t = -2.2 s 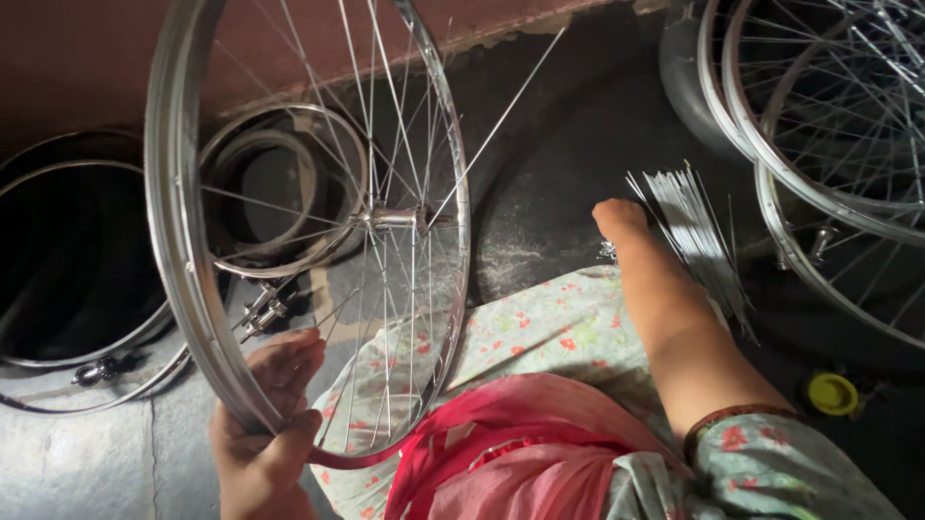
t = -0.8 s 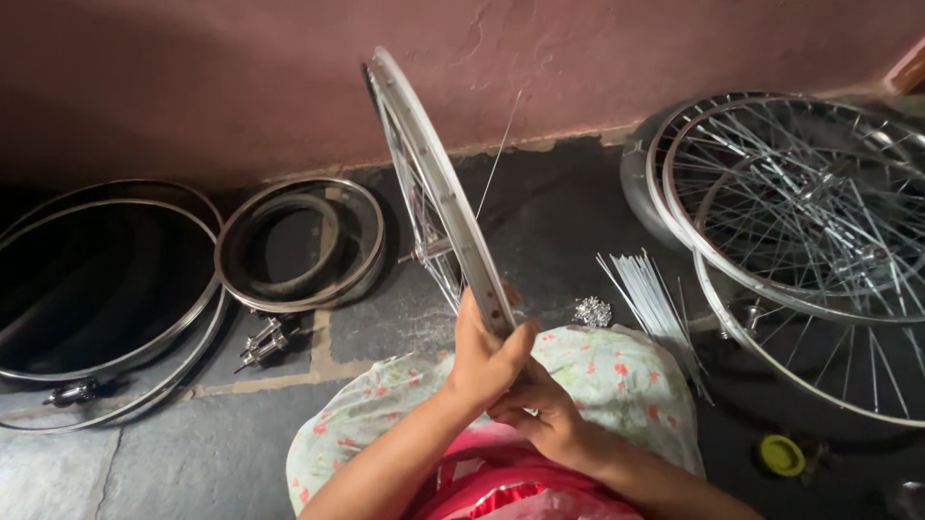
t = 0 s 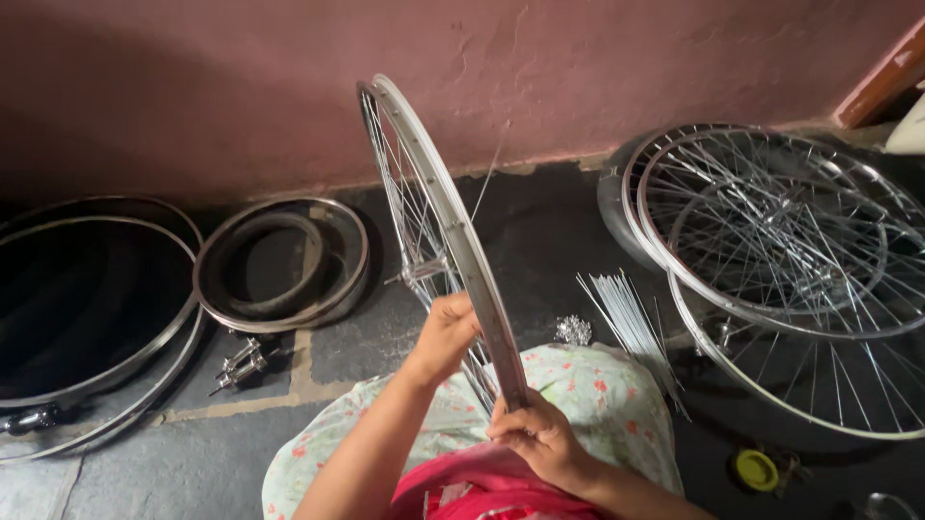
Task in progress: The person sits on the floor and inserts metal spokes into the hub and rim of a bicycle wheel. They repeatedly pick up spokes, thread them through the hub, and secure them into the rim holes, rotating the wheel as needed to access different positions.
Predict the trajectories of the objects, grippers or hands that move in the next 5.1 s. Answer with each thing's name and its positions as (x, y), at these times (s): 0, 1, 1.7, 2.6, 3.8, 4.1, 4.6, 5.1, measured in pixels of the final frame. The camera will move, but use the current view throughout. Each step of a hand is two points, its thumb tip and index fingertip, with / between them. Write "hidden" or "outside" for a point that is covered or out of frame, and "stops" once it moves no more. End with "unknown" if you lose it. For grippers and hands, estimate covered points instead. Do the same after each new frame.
left hand: (489, 313)/(497, 325) (485, 319)/(493, 312) (484, 315)/(492, 306) (483, 319)/(492, 315) (469, 324)/(485, 324) (463, 331)/(478, 325) (461, 336)/(477, 331) (461, 337)/(477, 335)
right hand: (496, 440)/(495, 433) (514, 323)/(513, 312) (499, 328)/(496, 314) (497, 341)/(493, 329) (489, 344)/(480, 328) (486, 349)/(476, 329) (483, 357)/(474, 334) (481, 363)/(469, 337)

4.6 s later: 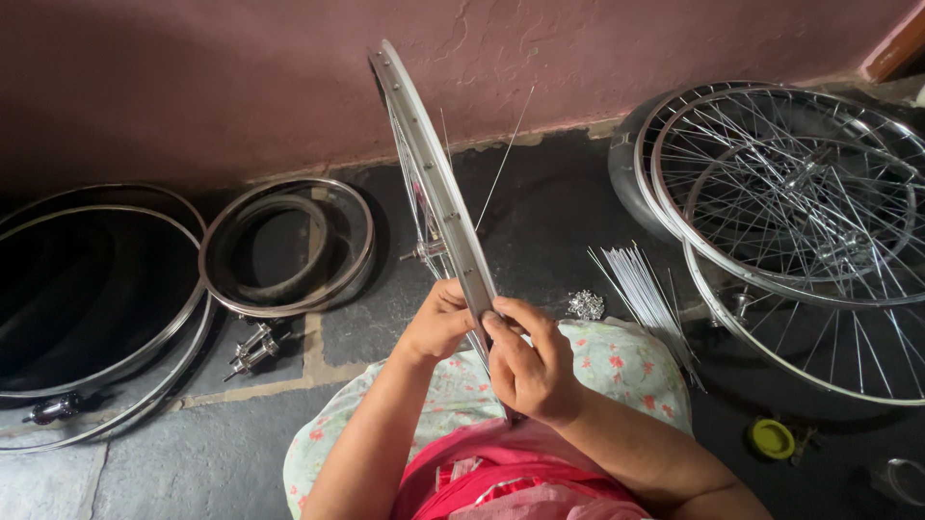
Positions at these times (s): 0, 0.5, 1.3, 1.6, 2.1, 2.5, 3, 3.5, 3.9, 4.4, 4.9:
partly laced silver bicycle wheel: (442, 234) (439, 236) (419, 226) (406, 230) (393, 239) (416, 240) (420, 244) (418, 240) (413, 258) (388, 262) (376, 248)
left hand: (476, 315)/(492, 309) (476, 316)/(492, 313) (460, 316)/(440, 272) (401, 360)/(379, 305) (346, 389)/(334, 339) (381, 398)/(380, 345) (384, 423)/(382, 382) (400, 427)/(385, 392) (389, 339)/(365, 281) (358, 402)/(358, 374) (328, 389)/(322, 361)
right hand: (500, 336)/(490, 314) (499, 343)/(486, 316) (448, 376)/(445, 329) (444, 397)/(441, 347) (485, 203)/(513, 169) (418, 281)/(399, 270) (422, 267)/(428, 252) (422, 273)/(417, 269) (414, 293)/(408, 290) (441, 302)/(431, 290) (576, 299)/(579, 283)

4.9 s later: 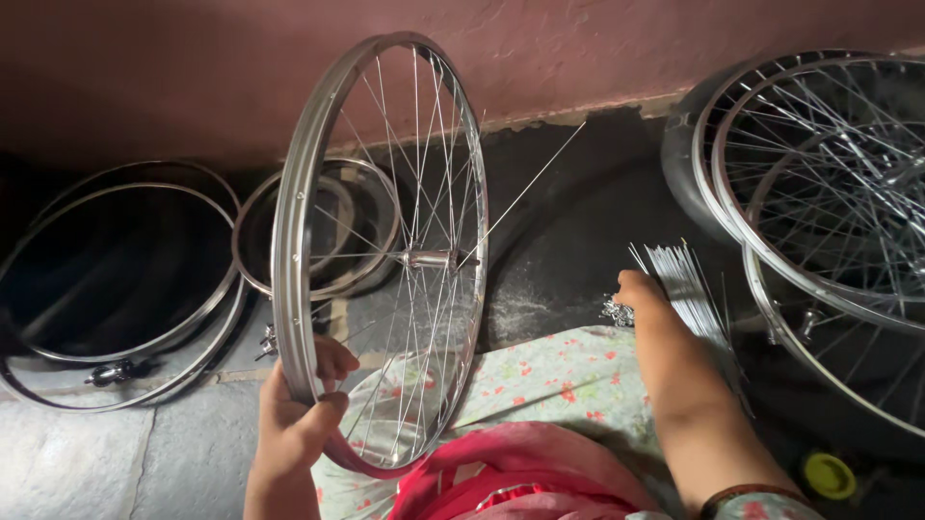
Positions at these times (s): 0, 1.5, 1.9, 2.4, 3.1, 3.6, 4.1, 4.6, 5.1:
partly laced silver bicycle wheel: (390, 256) (451, 230) (446, 237) (477, 239) (455, 242) (381, 246) (400, 239) (428, 245) (434, 250)
left hand: (336, 404)/(330, 376) (527, 313)/(510, 295) (502, 328)/(523, 314) (526, 322)/(534, 328) (450, 320)/(466, 310) (352, 375)/(328, 313) (341, 392)/(334, 336) (374, 393)/(376, 343) (368, 428)/(378, 379)
right hand: (612, 299)/(618, 281) (521, 416)/(518, 413) (524, 419)/(519, 416) (526, 436)/(523, 435) (478, 449)/(475, 442) (467, 362)/(463, 351) (504, 185)/(515, 160) (437, 277)/(397, 263) (431, 277)/(432, 263)

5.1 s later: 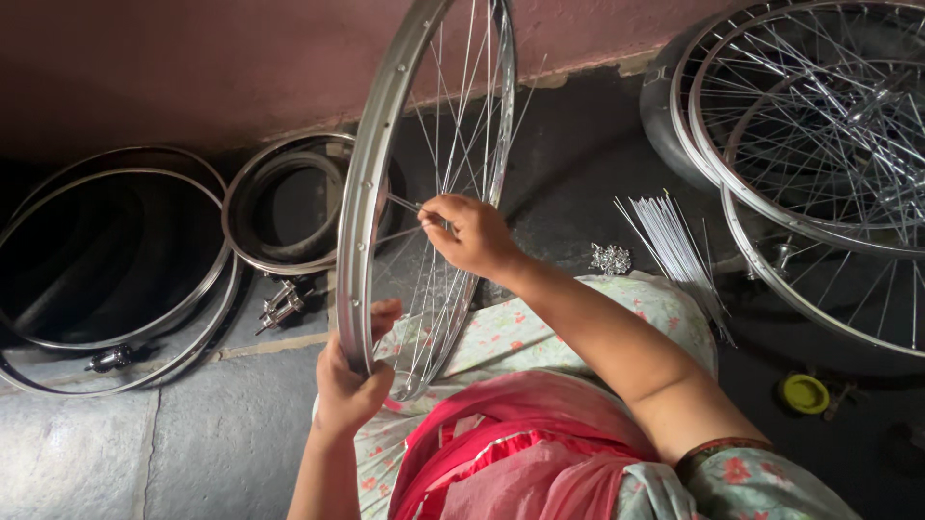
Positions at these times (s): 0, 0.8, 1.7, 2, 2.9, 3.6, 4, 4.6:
left hand: (377, 368)/(384, 321) (371, 382)/(376, 333) (373, 383)/(378, 339) (372, 384)/(375, 338) (368, 383)/(367, 326) (368, 384)/(370, 332) stops
right hand: (428, 223)/(428, 209) (507, 179)/(508, 169) (452, 199)/(450, 173) (453, 212)/(444, 183) (520, 169)/(520, 161) (472, 192)/(473, 190) (469, 190)/(472, 185) (456, 194)/(460, 170)

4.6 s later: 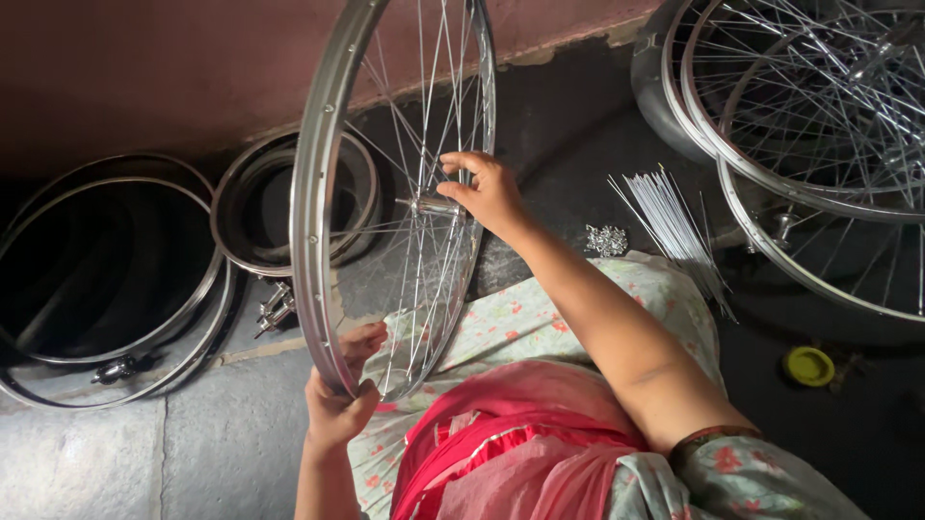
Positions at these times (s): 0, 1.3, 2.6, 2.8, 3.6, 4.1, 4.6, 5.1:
partly laced silver bicycle wheel: (400, 195) (422, 191) (430, 155) (446, 157) (463, 157) (471, 158) (460, 154) (475, 157)
left hand: (369, 386)/(367, 337) (380, 391)/(383, 354) (493, 234)/(469, 181) (519, 237)/(500, 197) (556, 243)/(557, 232) (556, 249)/(552, 255) (538, 241)/(547, 239) (545, 253)/(553, 253)
right hand: (441, 185)/(443, 160) (444, 68)/(433, 65) (573, 255)/(566, 249) (570, 225)/(569, 218) (563, 232)/(567, 226) (569, 252)/(572, 249) (556, 249)/(560, 242) (596, 248)/(602, 238)

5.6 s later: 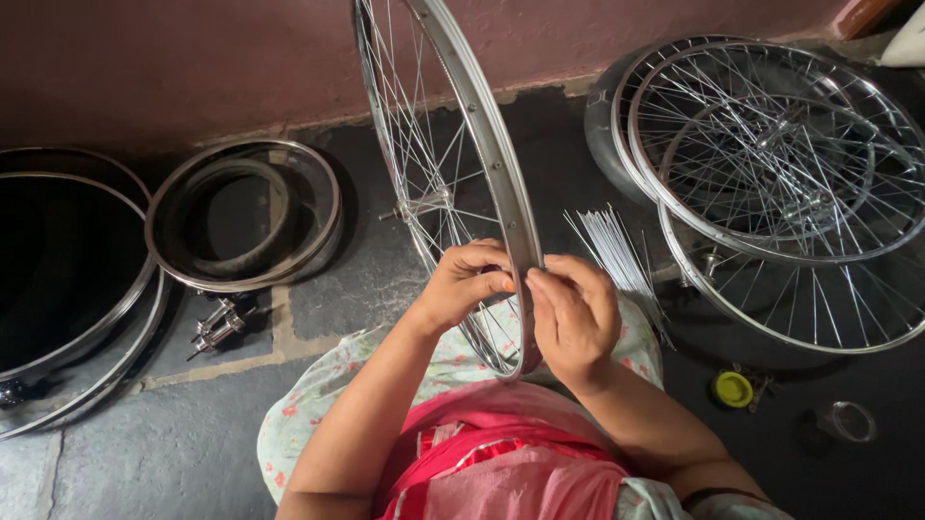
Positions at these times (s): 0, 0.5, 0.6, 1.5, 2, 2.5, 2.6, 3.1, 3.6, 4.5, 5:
partly laced silver bicycle wheel: (445, 185) (438, 187) (439, 189) (387, 194) (333, 197) (344, 186) (341, 180) (348, 166) (360, 158) (378, 157) (385, 156)
left hand: (512, 287)/(519, 272) (505, 273)/(511, 270) (505, 272)/(512, 269) (443, 280)/(427, 252) (317, 255)/(297, 204) (283, 240)/(284, 180) (274, 238)/(281, 180) (248, 208)/(258, 148) (285, 179)/(284, 131) (316, 165)/(311, 120) (318, 187)/(325, 137)
right hand: (532, 278)/(536, 273) (521, 279)/(520, 272) (517, 281)/(516, 275) (459, 307)/(463, 309) (507, 288)/(504, 283) (445, 335)/(442, 327) (444, 322)/(441, 315) (452, 303)/(451, 303) (547, 259)/(545, 257) (371, 281)/(360, 273) (370, 265)/(358, 257)

